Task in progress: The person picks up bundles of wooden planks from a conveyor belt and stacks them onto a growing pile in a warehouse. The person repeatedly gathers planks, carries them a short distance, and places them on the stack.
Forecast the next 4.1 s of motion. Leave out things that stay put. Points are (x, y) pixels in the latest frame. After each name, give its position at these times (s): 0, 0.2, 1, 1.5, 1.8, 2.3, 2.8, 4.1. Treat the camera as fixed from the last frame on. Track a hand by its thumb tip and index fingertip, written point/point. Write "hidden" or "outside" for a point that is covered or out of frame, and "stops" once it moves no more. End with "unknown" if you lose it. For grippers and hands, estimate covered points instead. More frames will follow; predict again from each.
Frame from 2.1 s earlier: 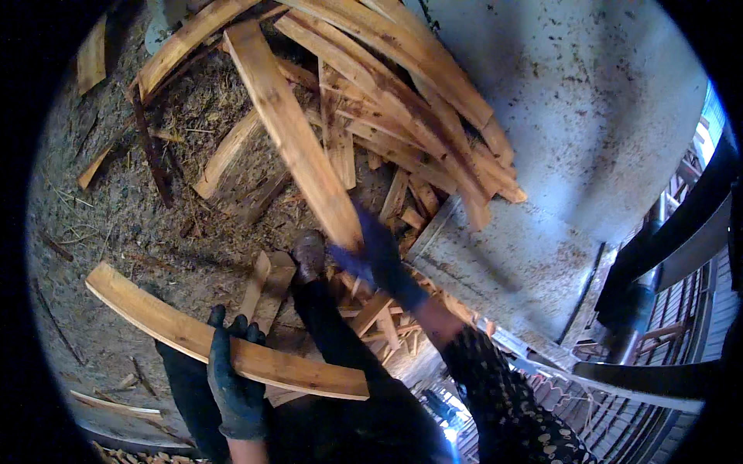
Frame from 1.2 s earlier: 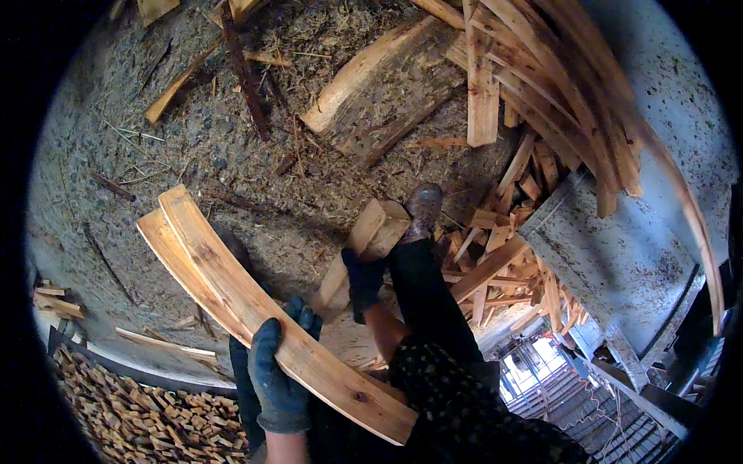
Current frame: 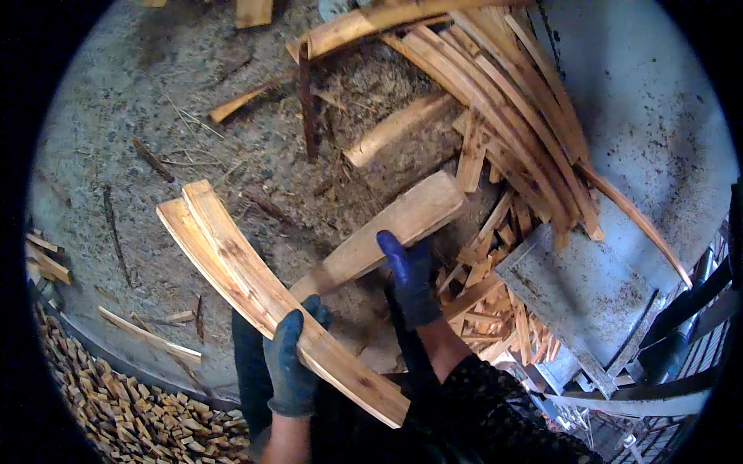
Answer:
bundle of pale wooden planks: (269, 311) (228, 310) (186, 301) (238, 340) (244, 313) (225, 234) (264, 230) (216, 248)
pale knotted plank: (276, 307) (237, 307) (192, 293) (243, 336) (251, 308) (233, 229) (273, 227) hidden
thick grey-brown wooden beam: (374, 241) (342, 224) (269, 214) (284, 240) (292, 233) (309, 217) stops
bunch of long tan planks: (511, 116) (511, 116) (511, 116) (511, 116) (511, 116) (511, 116) (484, 138) (246, 195)
left hand: (292, 316)/(291, 300) (272, 334)/(265, 311) (215, 315)/(223, 298) (266, 353)/(273, 328) (272, 329)/(277, 315) (239, 226)/(206, 226) (488, 179)/(481, 171) (264, 268)/(237, 249)
right hand: (388, 236)/(404, 216) (370, 210)/(370, 203) (307, 214)/(322, 192) (289, 226)/(262, 219) (298, 237)/(270, 223) (561, 195)/(575, 172) (525, 169)/(527, 152) (319, 312)/(314, 279)

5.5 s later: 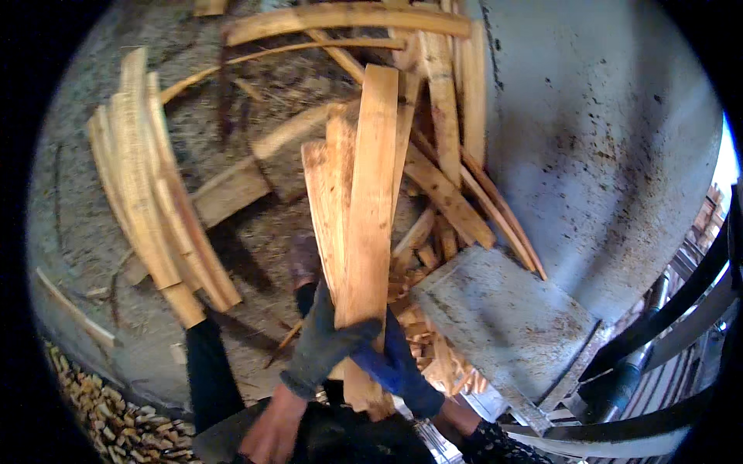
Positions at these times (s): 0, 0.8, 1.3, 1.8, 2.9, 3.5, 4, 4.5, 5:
bundle of pale wooden planks: (134, 226) (153, 189) (160, 178) stops
small bunch of orange-tan planks: (358, 232) (136, 184) (125, 169) stops
wide tan plank: hidden (436, 188) (431, 175) (441, 184) (172, 191) stops
thin tapered wood strip: (276, 51) (276, 51) (276, 51) (276, 51) (280, 73) (378, 308) hidden hidden hidden
pale narrow plank: hidden (496, 214) (496, 214) (496, 214) (496, 214) (496, 214) (496, 214) (460, 258) (206, 174)
reddish bark-edged plank: hidden (509, 213) (509, 213) (509, 213) (509, 213) (509, 213) (508, 207) (477, 259) (214, 173)
left hand: (379, 326)/(349, 276) (175, 215)/(123, 204) (171, 213)/(119, 205) (173, 212)/(120, 208) (189, 198)/(123, 194) (178, 186)/(118, 185) (163, 189)/(112, 187) (168, 194)/(114, 186) (163, 187)/(119, 189)
right hand: (358, 342)/(373, 304) (235, 334)/(232, 301) (447, 212)/(468, 193) (425, 238)/(441, 211) (234, 94)/(249, 70) (379, 347)/(378, 343) (481, 218)/(506, 194) (457, 285)/(476, 268) (203, 218)/(226, 178)

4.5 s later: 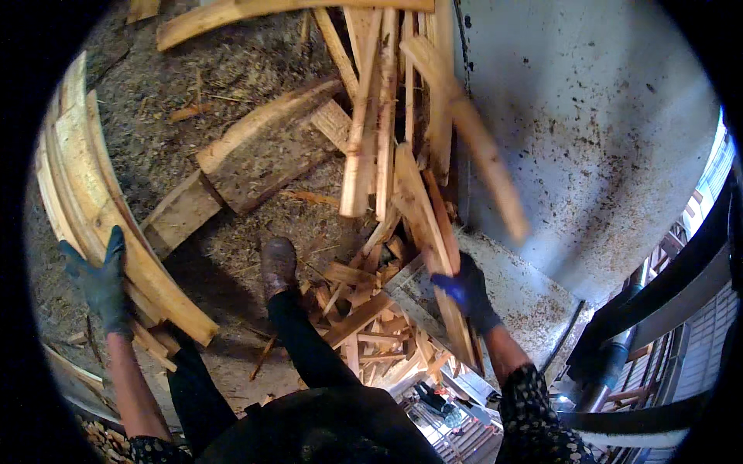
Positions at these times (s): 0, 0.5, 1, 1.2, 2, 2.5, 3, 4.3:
pale narrow plank: (432, 249) (142, 209) (151, 189) stops
reddish bark-edged plank: (450, 249) (149, 211) (203, 246) (298, 273) hidden hidden hidden hidden
pair of knotted planks: (371, 110) (371, 110) (371, 110) (371, 110) (350, 110) (240, 215) (91, 248) (91, 246)
thin wooden stick: hidden hidden (467, 198) (467, 198) (467, 198) (467, 198) (467, 198) (351, 354)
left hand: (116, 233)/(64, 235) (109, 227)/(70, 237) (130, 218)/(71, 232) (128, 218)/(68, 234) (250, 182)/(213, 140) (242, 383)/(236, 376) (140, 337)/(121, 319) (238, 332)/(227, 306)
right hand: (432, 279)/(450, 257) (150, 261)/(168, 207) (199, 252)/(199, 230) (295, 299)/(301, 275) (344, 179)/(340, 169) (274, 371)/(268, 351) (245, 342)/(238, 308) (359, 370)/(364, 356)

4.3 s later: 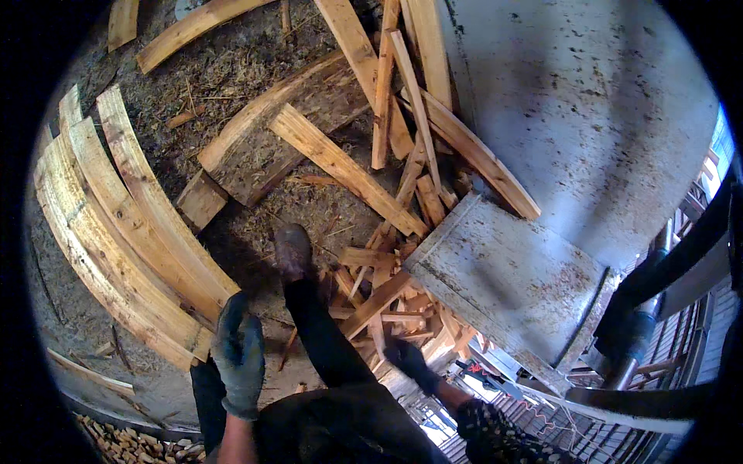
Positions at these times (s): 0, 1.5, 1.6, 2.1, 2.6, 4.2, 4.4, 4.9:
bundle of pale wooden planks: (125, 238) (123, 243) (121, 239) (136, 226) stops
bunch of tan slats: (377, 81) (132, 240) (133, 235) (164, 212) stops
short tan slat: (346, 169) (346, 169) (346, 169) (346, 169) (370, 98) hidden hidden hidden
pale flat plank: (476, 151) (476, 151) (476, 151) (476, 151) (476, 151) (128, 234) (135, 242) (135, 242)
thin brown wood strip: hidden hidden hidden hidden hidden (459, 148) (459, 148) (440, 196)
left hand: (251, 323)/(239, 299) (95, 252)/(70, 241) (104, 241)/(67, 230) (115, 232)/(71, 218) (108, 240)/(71, 222) (105, 241)/(75, 225) (109, 239)/(71, 233) (109, 234)/(67, 227)
right hand: (385, 352)/(389, 338) (197, 333)/(193, 298) (202, 333)/(198, 301) (407, 421)/(404, 413) (370, 128)/(383, 98) (156, 269)/(153, 235) (338, 197)/(343, 172) (443, 223)/(440, 210)

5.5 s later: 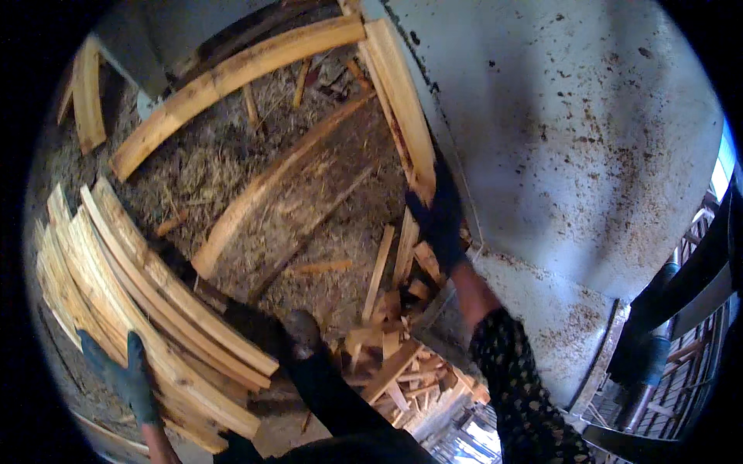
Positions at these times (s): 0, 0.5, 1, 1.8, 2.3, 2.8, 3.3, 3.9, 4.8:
broad light plank: (404, 107) (278, 210) (138, 325) stops
orange-brown plank: (230, 75) (230, 75) (230, 75) (202, 131) (213, 125) (151, 280) (164, 289) stops
narrow tan plank: (406, 244) (406, 244) (406, 244) hidden hidden hidden (414, 226) (418, 222) (388, 242)
left hand: (125, 339)/(85, 333) (128, 335)/(84, 325) (138, 330)/(83, 325) (145, 330)/(85, 328) (149, 327)/(89, 322) (137, 328)/(84, 319) (117, 333)/(79, 321) (115, 336)/(81, 329) (124, 335)/(87, 326)
right hand: (408, 191)/(433, 161) (324, 278)/(333, 266) (168, 349)/(166, 316) (222, 151)/(199, 117) (223, 139)/(203, 102) (143, 314)/(149, 262) (405, 223)/(425, 205) (413, 221)/(427, 216) (390, 212)/(396, 206)

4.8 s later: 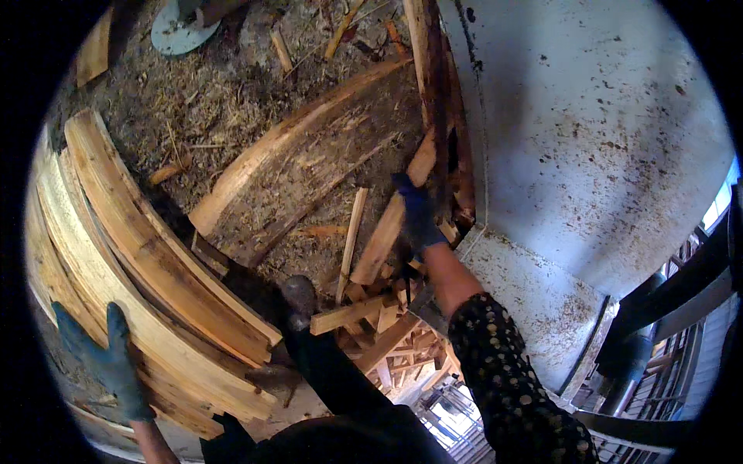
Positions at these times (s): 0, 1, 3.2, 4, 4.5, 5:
bundle of pale wooden planks: (134, 290) (134, 290) (134, 290) (134, 290) (117, 287) (113, 269)
narrow tan plank: (397, 209) (334, 320) hidden hidden hidden hidden
pale plank with bark marks: (423, 58) (423, 58) (418, 92) (155, 268) (160, 264) (142, 265)
right hand: (401, 178)/(405, 174) (307, 319)/(309, 302) (404, 165)/(417, 150) (221, 339)/(218, 286) (154, 212)/(160, 192) (157, 231)/(166, 221)

